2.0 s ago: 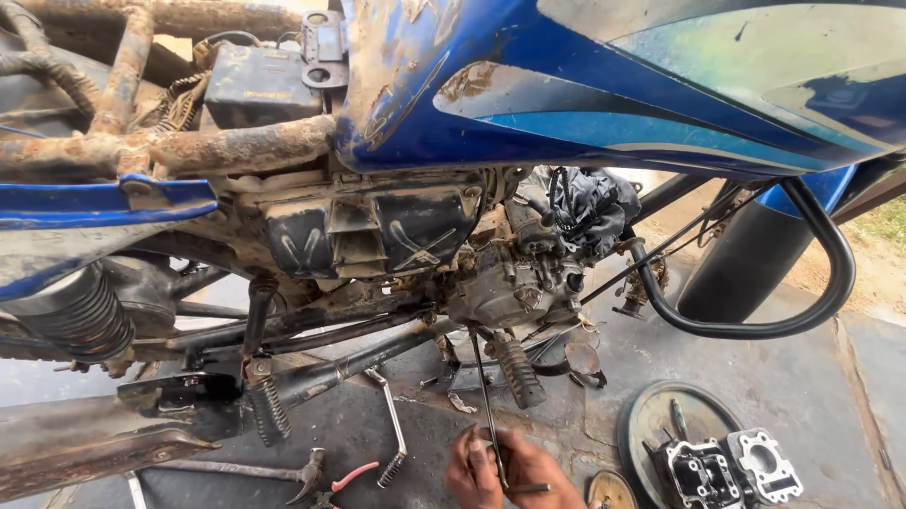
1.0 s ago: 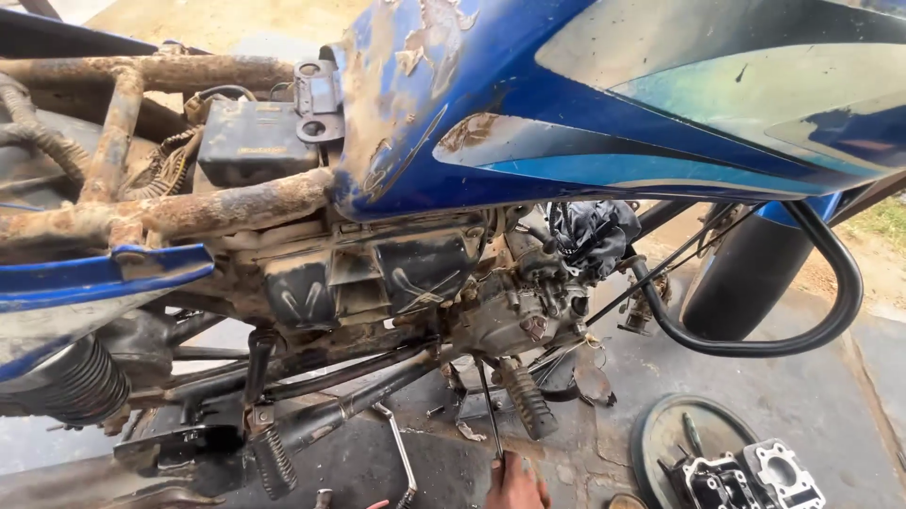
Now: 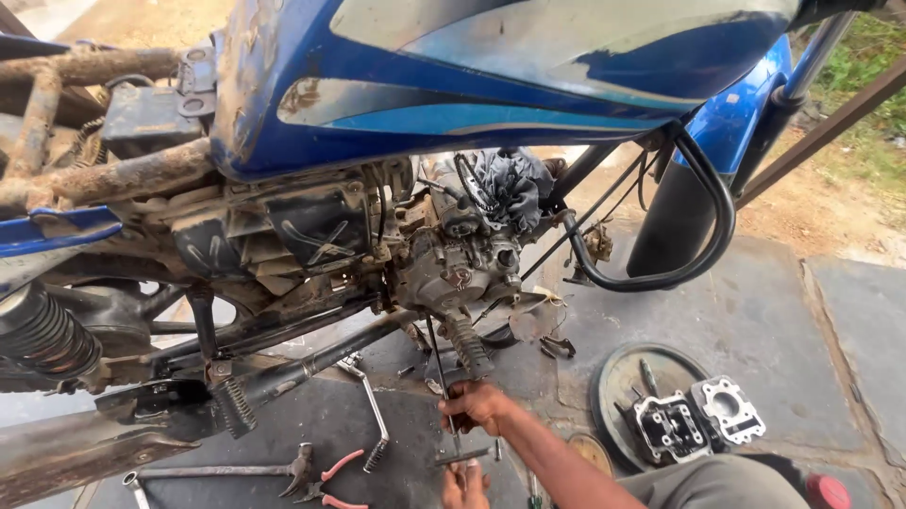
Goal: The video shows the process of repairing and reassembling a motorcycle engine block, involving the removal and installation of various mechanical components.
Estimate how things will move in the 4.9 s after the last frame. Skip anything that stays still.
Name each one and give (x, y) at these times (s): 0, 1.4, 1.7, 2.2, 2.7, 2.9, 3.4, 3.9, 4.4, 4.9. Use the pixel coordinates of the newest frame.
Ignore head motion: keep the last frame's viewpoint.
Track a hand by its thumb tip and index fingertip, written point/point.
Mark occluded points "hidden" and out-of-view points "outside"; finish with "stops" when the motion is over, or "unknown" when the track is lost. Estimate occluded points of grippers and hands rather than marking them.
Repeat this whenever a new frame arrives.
left hand: (468, 460)/(462, 457) (433, 455)/(452, 452) (419, 447)/(425, 451) (473, 414)/(466, 419) (471, 424)/(467, 426) (469, 426)/(464, 424) (467, 421)/(465, 419) (463, 417)/(468, 413) (463, 413)/(466, 412) (464, 408)/(466, 408)
right hand: (438, 404)/(444, 407) (440, 400)/(448, 403) (450, 399)/(449, 402) (451, 390)/(456, 394) (446, 390)/(448, 388) (439, 389)/(444, 389) (443, 379)/(455, 376) (449, 376)/(448, 377) (451, 369)/(438, 372) (440, 369)/(439, 374)

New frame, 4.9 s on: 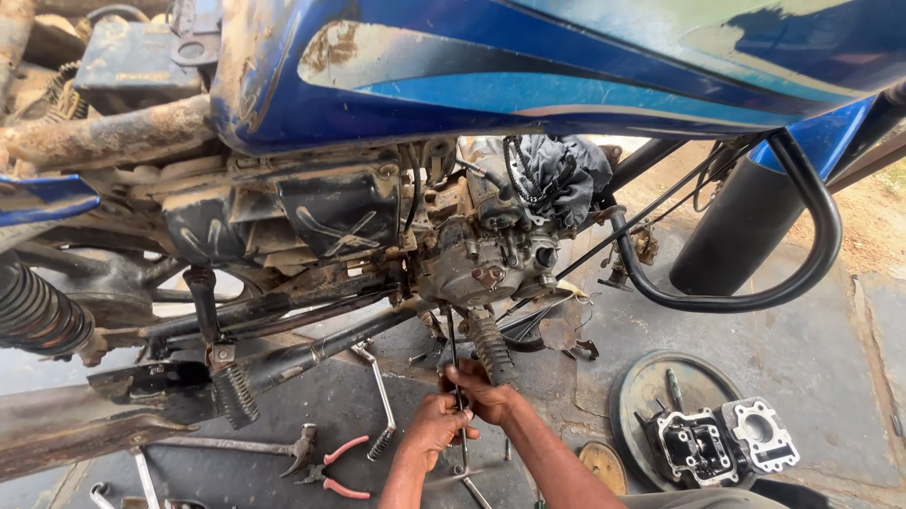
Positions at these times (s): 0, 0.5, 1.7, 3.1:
left hand: (470, 413)/(473, 413) (472, 408)/(474, 407) (480, 394)/(486, 394) (468, 305)/(461, 306)
right hand: (450, 370)/(447, 374) (446, 370)/(455, 367) (479, 382)/(475, 378) (495, 342)/(509, 338)

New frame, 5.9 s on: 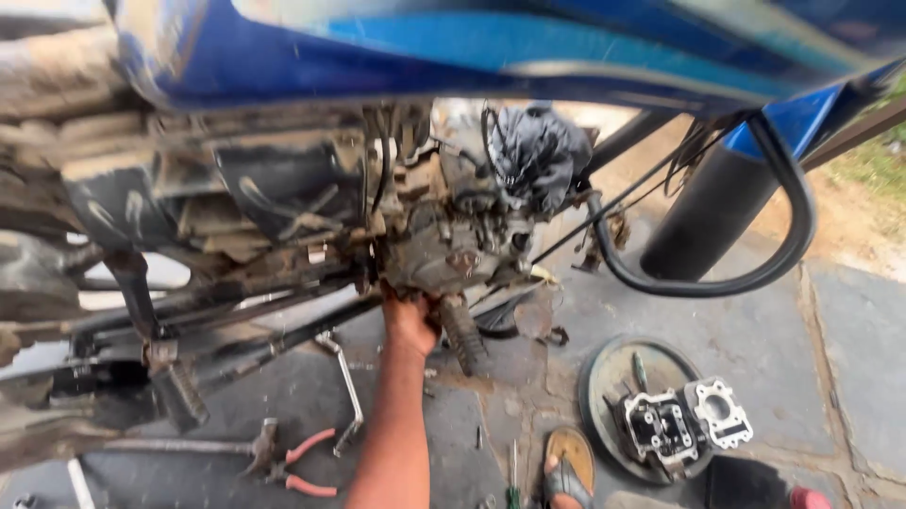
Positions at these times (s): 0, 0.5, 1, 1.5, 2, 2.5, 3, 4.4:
left hand: (384, 278)/(421, 263) (386, 270)/(427, 256) (373, 277)/(417, 256) (376, 275)/(416, 256) (377, 273)/(413, 259) (383, 280)/(406, 270) (472, 399)/(499, 408) unknown

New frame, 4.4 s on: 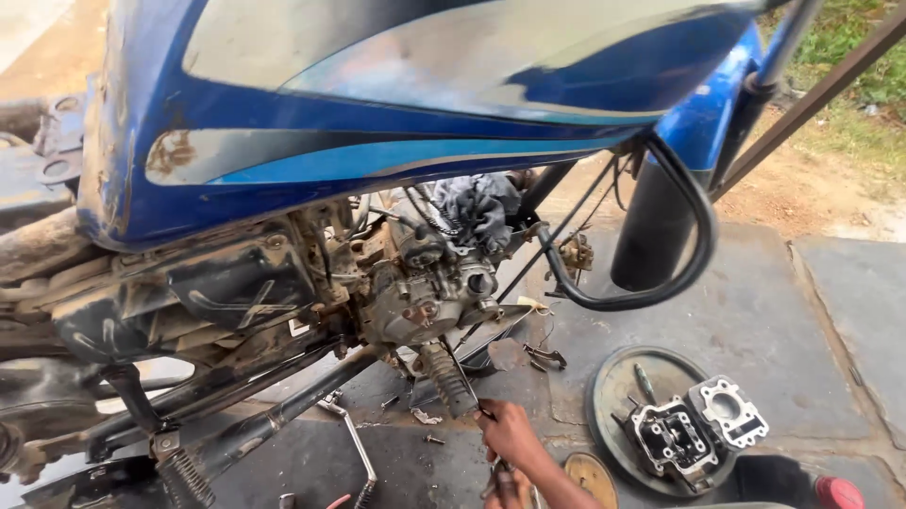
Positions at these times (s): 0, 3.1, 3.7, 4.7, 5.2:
metal T-handle socket wrench: (471, 396) (451, 416) (440, 416) (462, 408) (449, 406)
gray and black plastic side cover: (477, 352) (514, 381) (557, 429) (572, 421) (572, 421)
right hand: (479, 411)/(478, 399) (568, 408)/(568, 386) (584, 405)/(584, 406) (465, 421)/(460, 422) (455, 430)/(464, 426)

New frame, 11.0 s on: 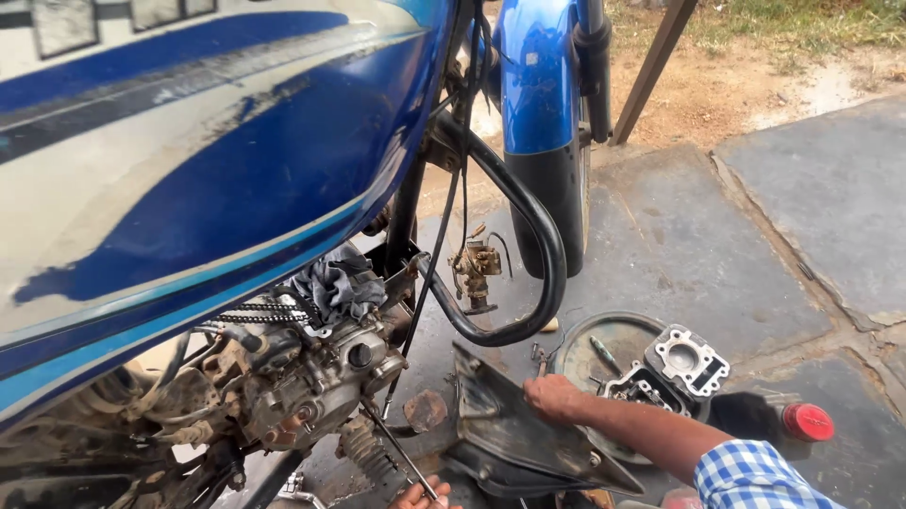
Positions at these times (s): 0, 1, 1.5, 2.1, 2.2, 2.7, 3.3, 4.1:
metal T-handle socket wrench: (403, 457) (406, 454) (399, 452) (403, 439) (392, 440) (396, 450) stops
gray and black plastic side cover: (521, 431) (475, 342) (491, 352) (556, 456) (623, 487) (737, 275) (656, 290) (644, 278)
left hand: (442, 496)/(436, 477) (436, 484)/(441, 488) (413, 470)/(414, 477) (427, 454)/(433, 460) (416, 457)/(428, 465) (428, 461)/(425, 466) (419, 464)/(422, 466) (436, 469)/(437, 465)
right hand: (526, 399)/(533, 394) (487, 392)/(505, 396) (508, 371)/(520, 370) (627, 501)/(609, 453) (674, 493)/(651, 450) (790, 288)/(808, 289) (635, 325)/(649, 322) (404, 457)/(407, 450)

